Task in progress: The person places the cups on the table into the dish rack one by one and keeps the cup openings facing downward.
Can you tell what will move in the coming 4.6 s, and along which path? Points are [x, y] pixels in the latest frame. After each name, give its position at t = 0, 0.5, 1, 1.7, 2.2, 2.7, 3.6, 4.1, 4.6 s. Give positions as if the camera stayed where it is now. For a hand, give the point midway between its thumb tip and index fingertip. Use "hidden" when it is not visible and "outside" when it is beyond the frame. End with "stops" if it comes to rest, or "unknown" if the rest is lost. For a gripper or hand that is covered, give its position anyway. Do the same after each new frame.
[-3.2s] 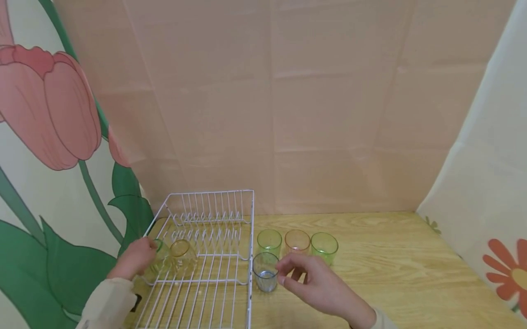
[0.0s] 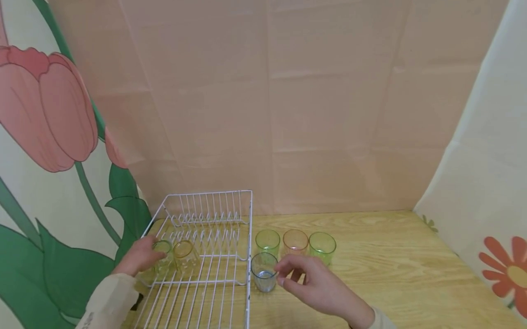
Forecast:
left hand: [174, 247] [175, 245] [173, 245] [172, 246] [177, 247] [176, 247] [174, 243] [192, 250] [229, 264]
right hand: [290, 278] [290, 279] [289, 279] [290, 279] [290, 280] [290, 280] [293, 277] [296, 265] [294, 260]

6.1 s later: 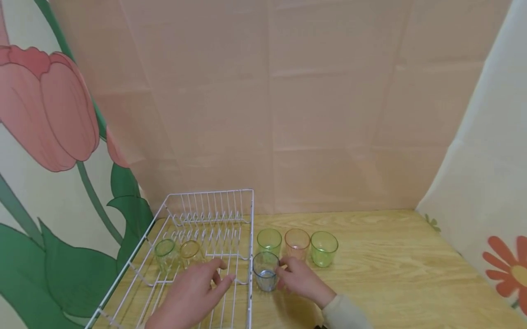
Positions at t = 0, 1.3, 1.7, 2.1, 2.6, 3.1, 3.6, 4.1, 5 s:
blue-grey glass cup: [266, 271] hidden [271, 268] [273, 261] [274, 258] [272, 259] [267, 263] [266, 264] [263, 260]
left hand: [245, 275] [252, 276] [257, 273] [261, 268] [264, 259] [270, 258] [273, 258] [273, 258] [270, 249]

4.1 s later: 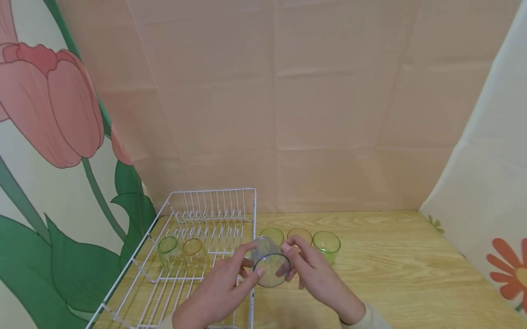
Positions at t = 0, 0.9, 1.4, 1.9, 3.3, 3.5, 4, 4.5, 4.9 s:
blue-grey glass cup: [268, 262] [265, 259] [264, 258] [265, 262] [263, 260] [263, 261] [260, 263] [246, 256] [228, 246]
left hand: [275, 257] [272, 248] [272, 251] [275, 257] [275, 254] [275, 255] [276, 258] [260, 251] [239, 240]
right hand: [297, 249] [290, 253] [289, 249] [284, 257] [282, 259] [281, 260] [279, 262] [281, 261] [283, 259]

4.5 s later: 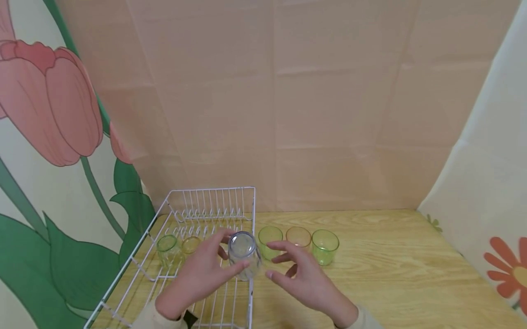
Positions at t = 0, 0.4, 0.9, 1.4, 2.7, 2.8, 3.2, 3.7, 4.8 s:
blue-grey glass cup: [245, 254] [227, 244] [214, 244] [216, 249] stops
left hand: [259, 250] [238, 238] [225, 239] [227, 246] [229, 248] [230, 246] [229, 241] [236, 238] [244, 253]
right hand: [279, 260] [282, 258] [282, 259] [282, 261] [282, 263] [282, 263] [284, 262] [301, 250] unknown

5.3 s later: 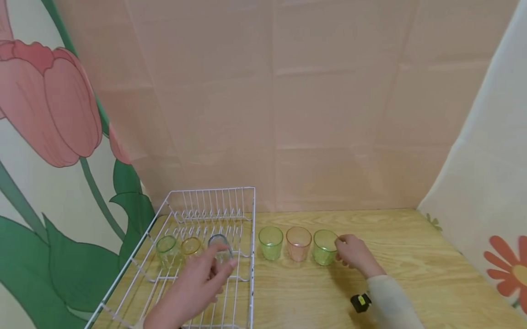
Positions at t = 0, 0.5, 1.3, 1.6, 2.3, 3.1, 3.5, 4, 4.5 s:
green glass cup: [324, 248] [328, 240] [300, 250] [292, 256] [281, 263] [282, 264] [281, 265] [280, 261] [278, 258]
left hand: [248, 257] [252, 258] [272, 261] [277, 258] [283, 255] [286, 258] [287, 260] [287, 263] [281, 254]
right hand: [517, 246] [354, 233] [325, 242] [316, 248] [305, 253] [305, 250] [304, 249] [301, 248] [299, 246]

